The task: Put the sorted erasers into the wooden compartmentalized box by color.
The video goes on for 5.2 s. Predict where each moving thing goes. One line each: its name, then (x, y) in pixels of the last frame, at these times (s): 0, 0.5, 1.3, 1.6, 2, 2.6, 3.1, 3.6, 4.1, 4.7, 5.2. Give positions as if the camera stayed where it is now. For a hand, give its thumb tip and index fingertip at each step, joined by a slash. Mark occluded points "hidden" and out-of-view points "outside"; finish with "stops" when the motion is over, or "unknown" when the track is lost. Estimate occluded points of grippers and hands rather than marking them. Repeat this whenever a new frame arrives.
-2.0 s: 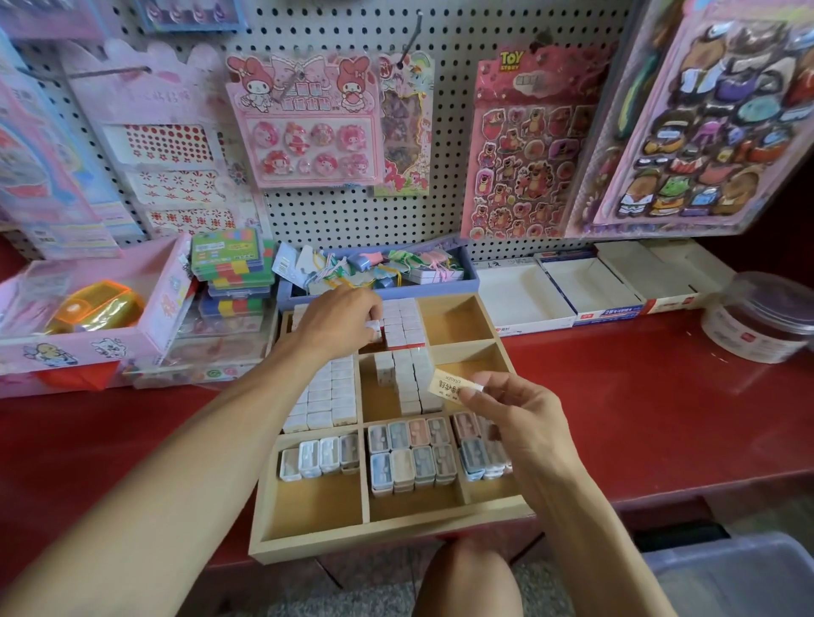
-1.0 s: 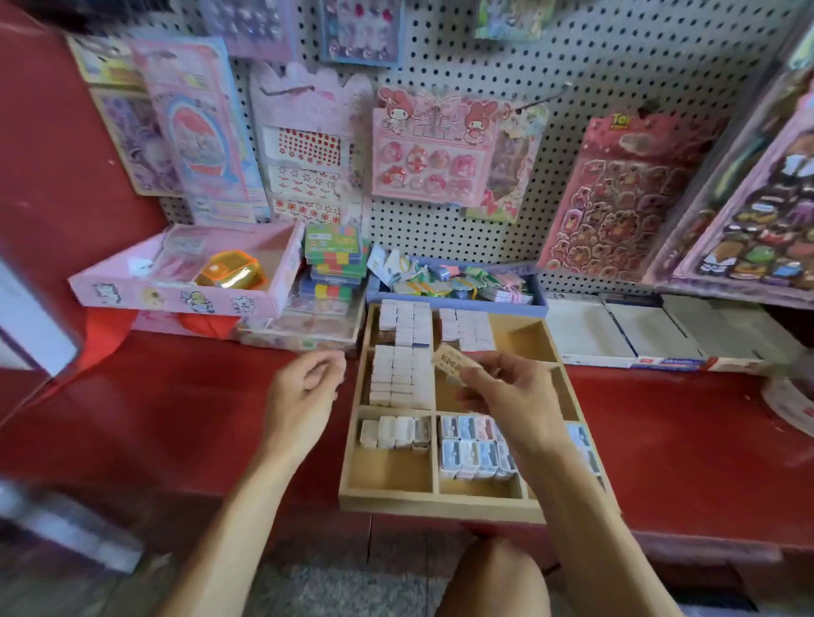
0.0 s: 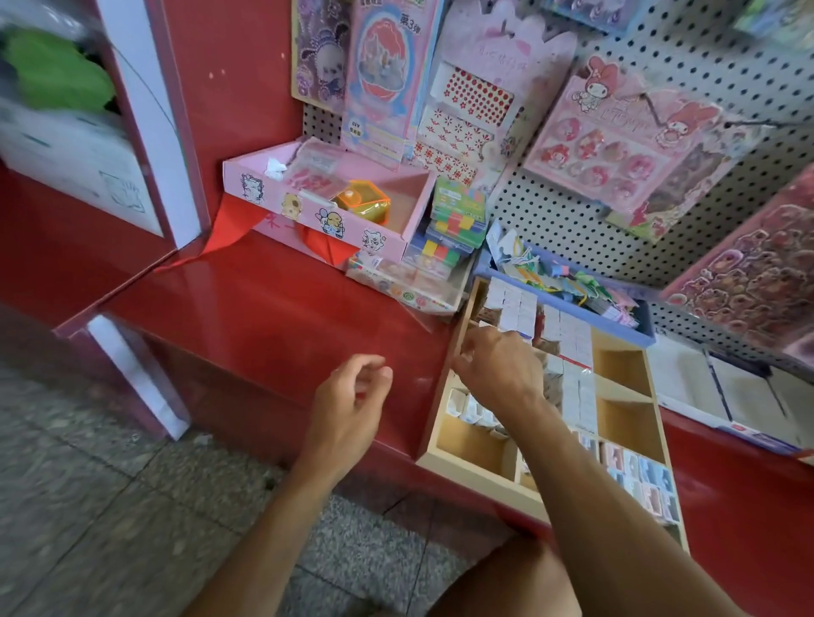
left hand: (385, 369)/(389, 360) (463, 406)/(469, 404) outside outside outside outside outside outside outside outside outside
right hand: (454, 348)/(465, 345) (624, 417)/(614, 418) outside outside outside outside outside outside outside outside outside

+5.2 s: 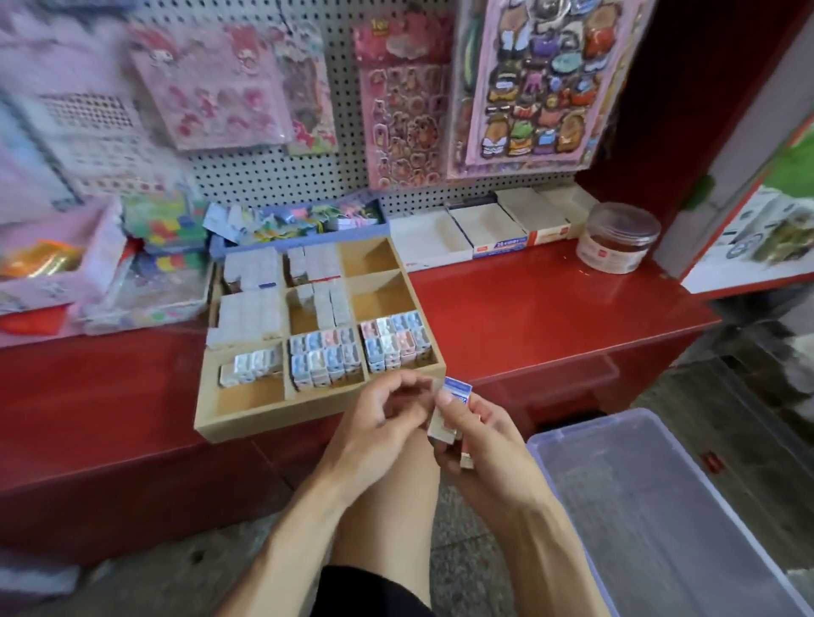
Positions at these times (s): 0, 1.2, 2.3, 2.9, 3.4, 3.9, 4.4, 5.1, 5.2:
white-sleeved eraser: (441, 426) (304, 298) hidden hidden hidden hidden hidden hidden hidden
blue-and-white eraser: (457, 391) (347, 292) (198, 265) (232, 278) hidden hidden hidden hidden hidden
red-sleeved eraser: hidden (373, 290) (315, 272) (292, 268) (280, 264) (284, 256) (295, 269) stops
red-sleeved eraser: hidden (381, 299) (324, 290) (304, 277) (290, 272) (342, 265) (353, 274) (341, 268) (334, 268)
left hand: (438, 392)/(444, 387) (301, 298)/(309, 286) (198, 271)/(196, 254) (224, 285)/(231, 273) (276, 251)/(281, 247) (290, 258)/(295, 248) (299, 273)/(301, 262) (296, 270)/(299, 259) (285, 253)/(289, 247)
right hand: (433, 390)/(412, 397) (349, 297)/(349, 300) (323, 276)/(309, 272) (299, 283)/(292, 278) (289, 283)/(282, 269) (341, 265)/(353, 267) (358, 276)/(360, 279) (350, 273)/(354, 272) (343, 271)/(347, 271)

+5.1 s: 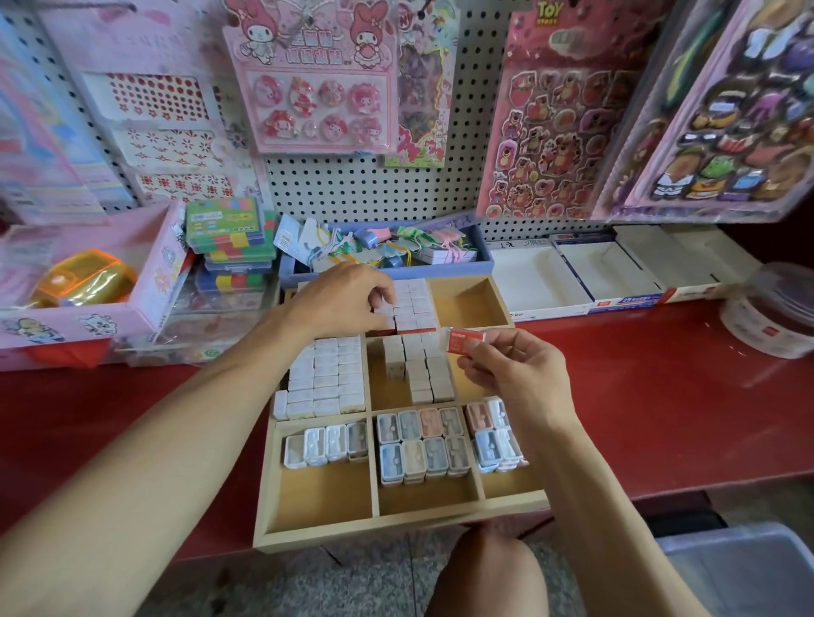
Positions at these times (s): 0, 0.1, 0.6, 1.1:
red-sleeved eraser: (464, 341) (452, 337) (383, 319) (382, 326)
left hand: (386, 317)/(391, 302) (378, 297)/(384, 291) (214, 363)/(219, 361) (215, 393)/(220, 387)
right hand: (468, 342)/(475, 343) (458, 336)/(462, 336) (390, 311)/(396, 312) (382, 312)/(381, 319)

